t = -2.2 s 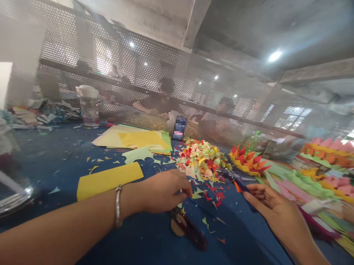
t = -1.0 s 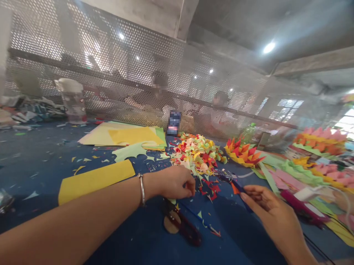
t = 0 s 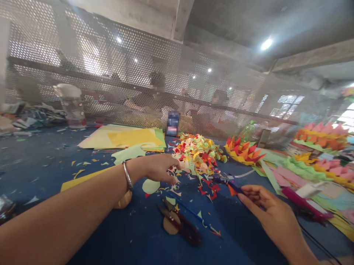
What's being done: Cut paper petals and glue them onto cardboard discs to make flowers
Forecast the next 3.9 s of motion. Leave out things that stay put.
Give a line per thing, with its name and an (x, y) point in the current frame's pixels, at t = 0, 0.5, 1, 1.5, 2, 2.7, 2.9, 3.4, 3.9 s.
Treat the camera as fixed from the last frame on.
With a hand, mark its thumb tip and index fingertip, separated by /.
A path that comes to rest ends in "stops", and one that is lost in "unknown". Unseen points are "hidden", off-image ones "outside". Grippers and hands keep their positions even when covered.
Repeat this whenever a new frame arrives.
blue glue gun with orange trigger: (233, 185) (232, 188) (227, 190) stops
left hand: (175, 183)/(180, 171) (175, 172)/(173, 170) (170, 168)/(179, 165) (172, 183)/(171, 173) (164, 177)/(170, 173) (172, 160)/(176, 156) (176, 177)/(174, 174) (177, 177)/(172, 179) (169, 185)/(171, 186)
right hand: (241, 194)/(242, 192) (241, 195)/(243, 193) (239, 199)/(241, 198) stops

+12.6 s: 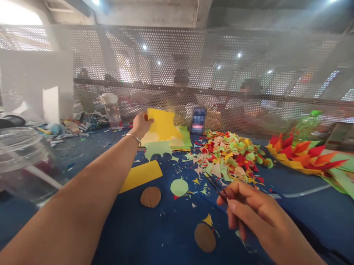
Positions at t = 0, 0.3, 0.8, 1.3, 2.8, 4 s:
yellow paper sheet with scalloped edge: (163, 125) (181, 107) (178, 126) (180, 135) (183, 140) (169, 145)
dark red thread snips: (222, 193) (233, 203) (190, 205) (165, 197) (217, 165) (213, 177)
brown cardboard disc: (150, 197) (150, 197) (150, 197) (153, 195) (204, 161) (192, 164)
left hand: (156, 120)/(153, 118) (170, 117)/(169, 110) (164, 136)/(166, 127) (167, 138)/(174, 133) (189, 159)/(196, 152) (191, 163)/(190, 156)
right hand: (228, 197)/(225, 208) (224, 203)/(223, 192) (185, 208)/(187, 204) (157, 206)/(162, 193) (206, 166)/(207, 159) (201, 173)/(204, 164)

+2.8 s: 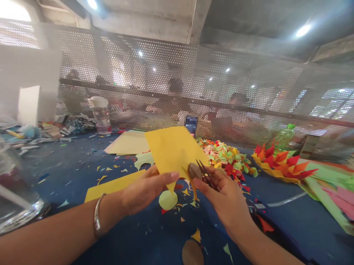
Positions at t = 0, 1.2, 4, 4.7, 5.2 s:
yellow paper sheet with scalloped edge: (174, 151) (160, 155) (152, 163) (157, 157) (161, 153)
dark red thread snips: (207, 177) (203, 190) (196, 180) stops
brown cardboard disc: (195, 173) (183, 176) stops
left hand: (179, 172)/(187, 164) (182, 175)/(181, 167) (183, 172)/(185, 176) unknown
right hand: (196, 178)/(198, 170) (191, 186)/(194, 175) (196, 176)/(199, 197) (197, 176)/(200, 197) (195, 177)/(202, 199)

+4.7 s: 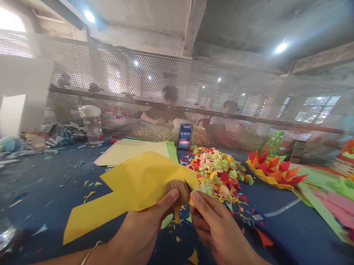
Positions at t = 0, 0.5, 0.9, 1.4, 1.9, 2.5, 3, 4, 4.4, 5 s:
yellow paper sheet with scalloped edge: (150, 171) (154, 166) (154, 168) (166, 165) (171, 168) (165, 157) (169, 160) (174, 159) (175, 158) (177, 160)
dark red thread snips: (191, 194) (190, 197) (190, 196) (191, 197) (190, 196) (194, 197) (192, 201) (191, 196) stops
brown cardboard disc: (175, 191) (174, 191) (175, 191) (175, 192) (174, 192) (166, 182) (171, 190) (177, 196) (178, 197) (176, 199)

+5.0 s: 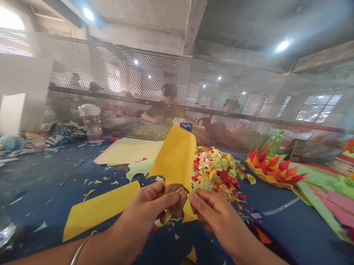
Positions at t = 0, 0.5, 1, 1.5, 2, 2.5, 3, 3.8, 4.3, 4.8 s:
yellow paper sheet with scalloped edge: (176, 158) (187, 161) (193, 157) (196, 159) (197, 159) (199, 160) (202, 163) (206, 166) (212, 176) (207, 181)
left hand: (182, 194)/(178, 203) (180, 193)/(174, 193) (181, 193)/(177, 198) (180, 192)/(184, 195) (181, 192)/(182, 198) (182, 191)/(180, 196) (183, 194)/(181, 201) (186, 196)/(181, 208) (185, 199)/(183, 200) (183, 201)/(174, 209)

